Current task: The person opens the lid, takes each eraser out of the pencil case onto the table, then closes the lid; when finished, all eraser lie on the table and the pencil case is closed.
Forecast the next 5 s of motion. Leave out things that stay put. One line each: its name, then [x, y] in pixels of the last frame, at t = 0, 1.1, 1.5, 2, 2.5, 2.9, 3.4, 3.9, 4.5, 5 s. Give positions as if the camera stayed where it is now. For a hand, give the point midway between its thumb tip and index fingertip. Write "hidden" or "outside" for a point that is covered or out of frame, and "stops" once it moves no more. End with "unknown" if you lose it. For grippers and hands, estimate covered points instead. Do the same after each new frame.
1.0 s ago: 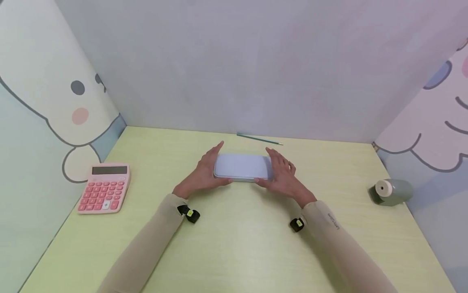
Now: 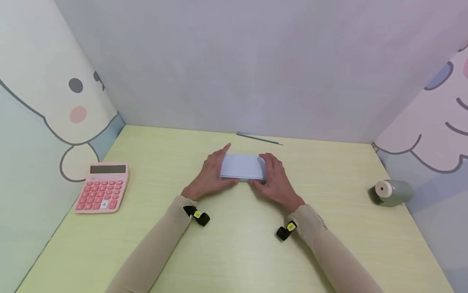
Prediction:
light blue pencil case: [244, 168] [244, 168] [244, 168] [246, 167] [247, 166] [247, 163] [247, 161] stops
left hand: [234, 163] [235, 163] [235, 162] [229, 160] [228, 159] stops
right hand: [256, 169] [257, 173] [255, 172] [263, 164] [270, 150] [272, 140] [276, 138] [281, 150] [263, 167] [263, 167]

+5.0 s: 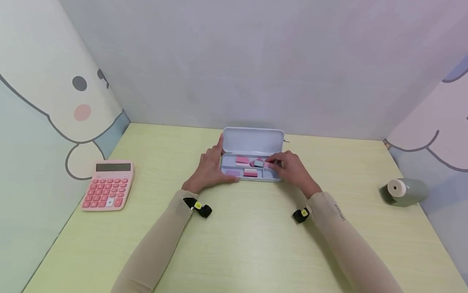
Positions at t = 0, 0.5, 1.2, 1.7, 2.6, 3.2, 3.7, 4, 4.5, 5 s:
light pink eraser: [268, 164] [269, 164] [286, 158] [289, 159] hidden hidden [291, 159] stops
light blue eraser: [258, 164] [258, 164] [258, 164] [258, 164] [258, 164] [258, 164] [258, 163] [258, 163] [262, 160] [280, 155]
right hand: [269, 165] [270, 164] [287, 157] [291, 158] [284, 152] [263, 161] [260, 164] [260, 164] [265, 160] [284, 155]

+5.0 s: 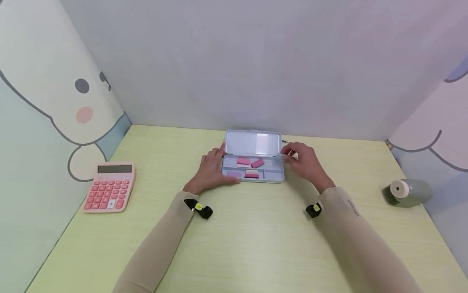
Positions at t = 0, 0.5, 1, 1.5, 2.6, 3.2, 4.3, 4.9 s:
light blue eraser: [281, 156] [298, 153] [306, 159] [310, 160] hidden [311, 160] stops
magenta eraser: [257, 164] [257, 164] [257, 164] [257, 164] [257, 164] [257, 164] [257, 163] [272, 161]
right hand: [285, 156] [304, 153] [313, 158] [314, 158] [286, 158] [264, 163] [261, 164] [278, 162]

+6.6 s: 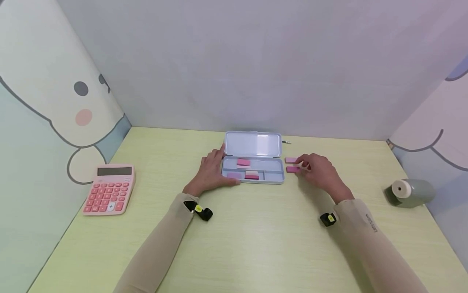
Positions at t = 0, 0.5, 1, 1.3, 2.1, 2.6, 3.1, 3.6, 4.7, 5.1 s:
pale pink eraser: [244, 167] [244, 167] [244, 167] [244, 167] [245, 165] [257, 163] [283, 165] [299, 168] [309, 169] [309, 169]
right hand: [298, 169] [279, 165] [252, 166] [247, 168] [250, 165] [266, 162] [290, 164] [306, 166] [314, 169] [315, 171]

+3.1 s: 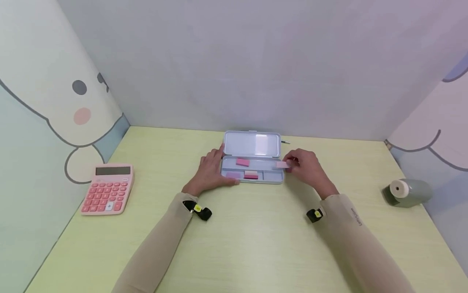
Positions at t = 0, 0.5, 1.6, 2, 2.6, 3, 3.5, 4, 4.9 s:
pale pink eraser: [282, 164] [298, 168] [308, 169] stops
right hand: [289, 164] [305, 166] [313, 169] [314, 171] [303, 166] [282, 169] [264, 172] [255, 178] [262, 172]

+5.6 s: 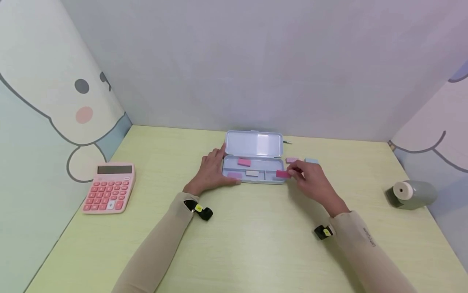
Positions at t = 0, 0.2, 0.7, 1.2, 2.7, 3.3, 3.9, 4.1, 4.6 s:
dark pink-red eraser: [283, 174] [289, 177] [294, 180] [294, 180] [299, 180] stops
right hand: [291, 173] [297, 176] [303, 179] [301, 180] [260, 175] [254, 175] stops

